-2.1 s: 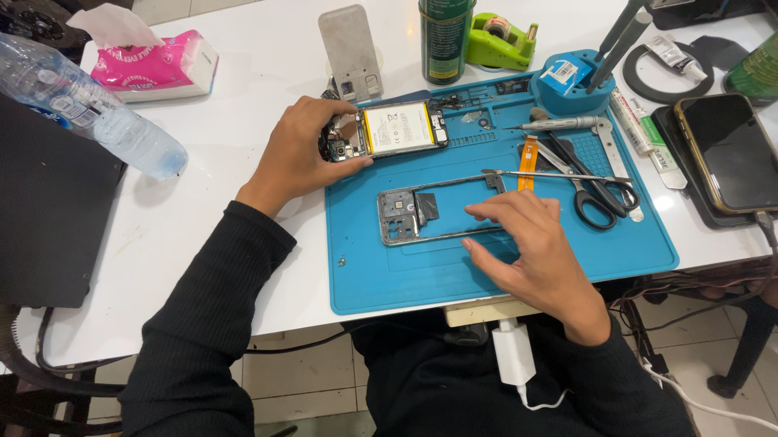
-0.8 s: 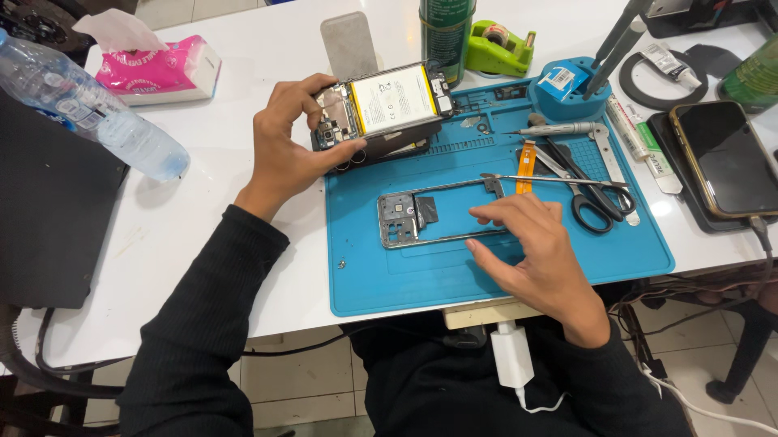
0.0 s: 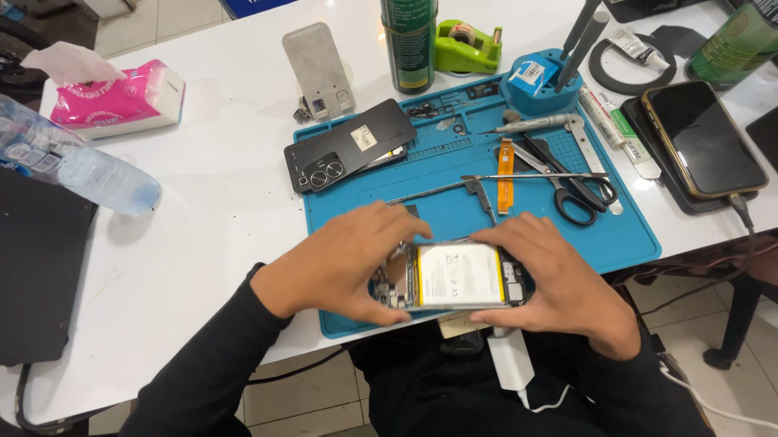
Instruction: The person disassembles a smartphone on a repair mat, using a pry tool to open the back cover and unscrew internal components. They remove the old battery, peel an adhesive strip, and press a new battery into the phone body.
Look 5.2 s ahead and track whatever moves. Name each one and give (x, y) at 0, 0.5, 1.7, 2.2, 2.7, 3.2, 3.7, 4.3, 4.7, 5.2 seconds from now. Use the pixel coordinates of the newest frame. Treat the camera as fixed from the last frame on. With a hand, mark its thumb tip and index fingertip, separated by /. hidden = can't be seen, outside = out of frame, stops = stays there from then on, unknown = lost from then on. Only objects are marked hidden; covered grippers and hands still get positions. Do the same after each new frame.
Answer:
gray phone midframe: (432, 206) (432, 206) (427, 219) (424, 214) (411, 194) stops
orange flex cable: (506, 176) (506, 176) (520, 174) (519, 169) (519, 169) (519, 169) (501, 197) (462, 223) (425, 247) (446, 245)
left hand: (407, 320)/(425, 237) (415, 349)/(432, 257) (387, 263)/(383, 225) (395, 258)/(386, 218) (385, 229)/(377, 196) (392, 225)/(390, 194) (405, 227)/(399, 219) (421, 249)/(418, 234) (439, 257)/(437, 238) (414, 264)/(426, 263)
right hand: (473, 321)/(474, 239) (478, 331)/(471, 250) (497, 243)/(491, 226) (495, 227)/(488, 215) (488, 205)/(477, 192) (534, 210)/(543, 172) (512, 200)/(513, 193) (490, 222)/(485, 212) (451, 253)/(453, 240) (511, 239)/(504, 216)

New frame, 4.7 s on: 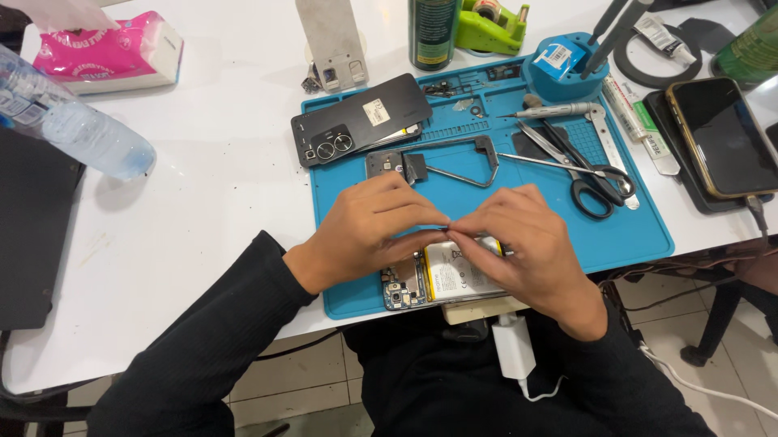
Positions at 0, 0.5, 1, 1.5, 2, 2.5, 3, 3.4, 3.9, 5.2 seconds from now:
opened smartphone body: (452, 271) (452, 271) (452, 271) (452, 271) (452, 271) (449, 265) (443, 272) (440, 273) (438, 271) (432, 278)
white phone battery with yellow edges: (462, 269) (462, 269) (462, 269) (462, 269) (462, 269) (466, 264) (455, 270) (453, 270) (450, 270) (444, 276)
orange flex cable: (447, 227) (463, 227) (464, 223) (480, 204) (477, 241) (473, 255) (454, 260) (448, 264) stops
left hand: (441, 241)/(441, 222) (414, 247)/(427, 248) (430, 267)/(432, 252) (456, 274)/(449, 260) (423, 286)/(433, 249) (422, 318)/(423, 270) (401, 295)/(416, 276) (403, 298)/(403, 273) (395, 284)/(393, 276) (403, 310)/(390, 289)
right hand: (454, 239)/(456, 225) (514, 228)/(508, 204) (470, 244)/(468, 188) (491, 212)/(480, 202) (486, 241)/(482, 227) (512, 236)/(512, 208) (488, 269)/(476, 247) (486, 270)/(479, 251) (491, 276)/(483, 259) (490, 281)/(484, 265)

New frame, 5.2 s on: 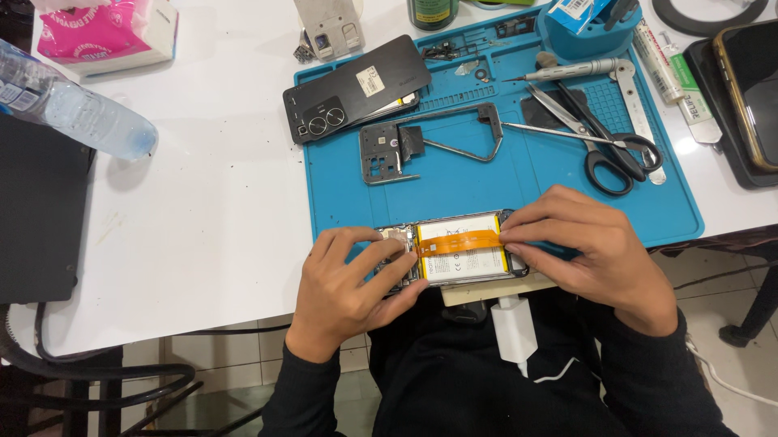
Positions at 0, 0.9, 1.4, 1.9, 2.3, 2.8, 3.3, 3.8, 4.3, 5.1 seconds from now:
opened smartphone body: (449, 250) (456, 239) (464, 228) (462, 233) (458, 233) (458, 231) (459, 222) (459, 220) (458, 220) (467, 220)
white phone battery with yellow edges: (461, 248) (469, 236) (477, 225) (475, 231) (474, 232) (486, 233) (491, 222) (488, 220) (487, 221) (497, 221)
orange flex cable: (459, 242) (516, 170) stops
thin metal pry tool: (574, 136) (587, 114) (615, 98) (671, 155) (590, 162) (667, 191) (641, 182) (652, 218) (649, 204) (564, 187)
small black speaker module: hidden (522, 235) (531, 225) (528, 230) (521, 232) (521, 233) (524, 219) (525, 215) (523, 216) (535, 223)
left hand: (421, 281)/(407, 260) (460, 301)/(417, 208) (463, 273)/(427, 199) (460, 277)/(424, 204) (487, 283)/(459, 207) (517, 266)/(488, 202) (517, 248)/(491, 186) (514, 253)/(488, 181) (509, 252)/(486, 182) (522, 252)/(496, 185)
right hand: (513, 252)/(506, 236) (582, 148)/(581, 121) (624, 106)/(629, 103) (677, 149)/(711, 130) (582, 162)/(581, 152) (632, 188)/(642, 174) (573, 188)/(562, 189) (570, 235)/(556, 227) (558, 218)/(549, 211) (530, 203)/(538, 201)

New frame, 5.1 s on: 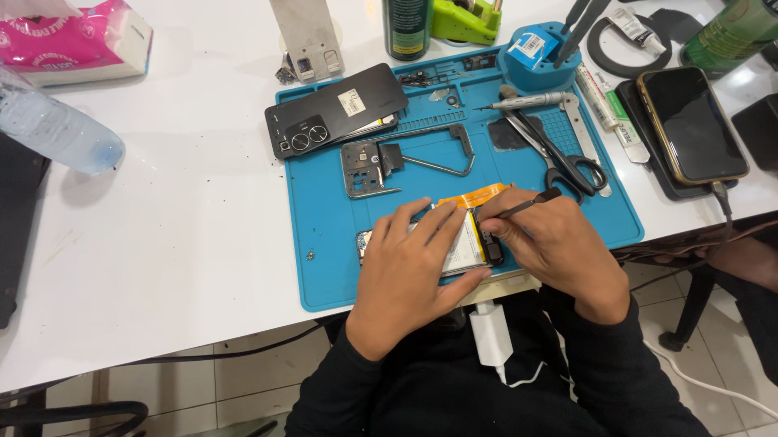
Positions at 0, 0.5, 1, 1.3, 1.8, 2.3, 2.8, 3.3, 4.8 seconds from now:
white phone battery with yellow edges: (458, 244) (469, 244) (461, 240) (454, 241) (450, 242) (454, 244) (455, 244) (457, 240) (439, 245)
thin metal pry tool: (517, 209) (535, 212) (490, 220) (479, 213) (468, 219) (476, 212) (466, 210) (520, 164) (547, 247)
small black speaker module: (492, 245) (499, 241) hidden hidden hidden hidden hidden (516, 185) (521, 194)
left hand: (482, 273)/(456, 210) (495, 273)/(465, 211) (487, 270)/(456, 201) (480, 267)/(446, 200) (476, 271)/(444, 212) (482, 273)/(448, 220) (480, 269)/(449, 216) (482, 269)/(449, 208) (336, 246)/(373, 193)
right hand: (487, 227)/(494, 225) (515, 213)/(513, 220) (480, 240)/(480, 202) (472, 227)/(477, 198) (465, 222)/(473, 206) (473, 223)/(492, 204) (481, 220)/(500, 217) (527, 177)/(531, 157) (509, 266)/(496, 251)

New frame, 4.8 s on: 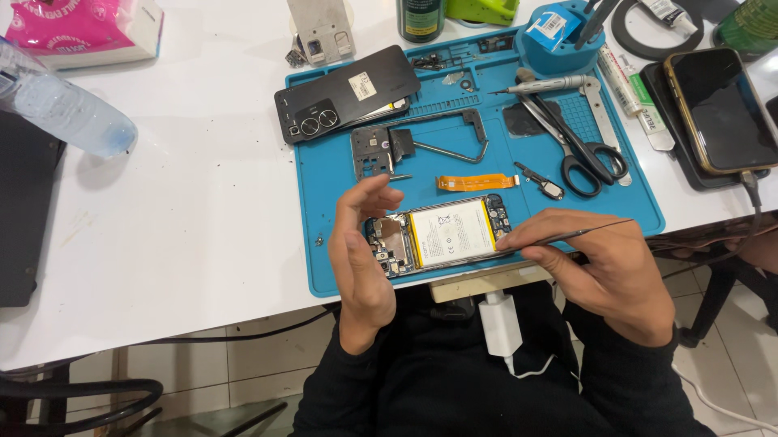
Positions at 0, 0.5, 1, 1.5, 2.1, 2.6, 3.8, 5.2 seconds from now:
white phone battery with yellow edges: (452, 233) (453, 233) (452, 233) (449, 227) (444, 227) (449, 229) (519, 155) (537, 153)
orange flex cable: (477, 182) (477, 182) (477, 182) (477, 182) (477, 182) (477, 182) (477, 182) (463, 202)
thin metal pry tool: (564, 237) (563, 237) (556, 237) (500, 340) (510, 319) (547, 284) (574, 214) (531, 246)
left hand: (348, 232)/(386, 179) (351, 233)/(390, 182) (350, 233)/(390, 184) (386, 218)/(394, 185) (420, 264)/(390, 211) (431, 261)/(393, 207) (402, 250)/(389, 198) (365, 247)/(371, 203)
right hand: (523, 255)/(510, 240) (519, 254)/(510, 241) (510, 252)/(527, 256) (501, 343)/(486, 323) (476, 303)/(487, 286) (499, 274)/(511, 259) (550, 176)/(549, 159) (500, 222)/(501, 202)

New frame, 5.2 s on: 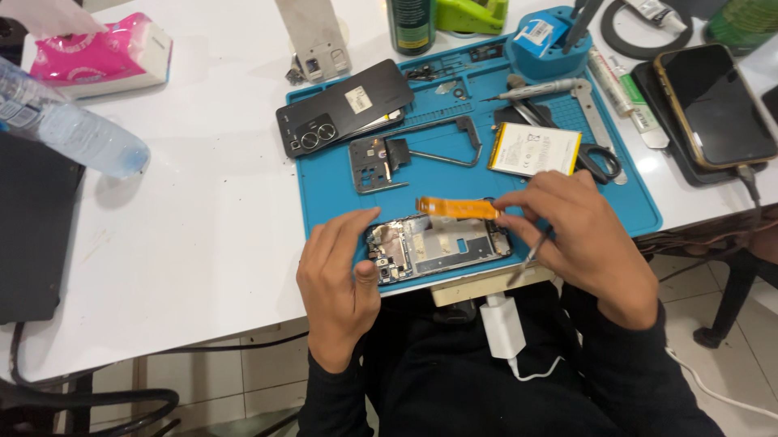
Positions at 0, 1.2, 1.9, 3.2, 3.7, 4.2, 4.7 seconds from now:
orange flex cable: (459, 209) (451, 241) (449, 244) (440, 245) (442, 244) (442, 228) (449, 228)
thin metal pry tool: (535, 249) (528, 272) (528, 276) (517, 280) (518, 278) (515, 260) (525, 261)
left hand: (369, 256)/(374, 213) (421, 270)/(403, 255) (419, 273)/(400, 260) (417, 298)/(393, 258) (415, 291)/(394, 253) (421, 273)/(393, 238) (474, 268)/(468, 227)
right hand: (503, 227)/(504, 206) (495, 251)/(495, 229) (493, 259)/(494, 235) (481, 256)/(481, 231) (483, 255)/(482, 231) (481, 240)/(481, 219) (491, 234)/(491, 216)

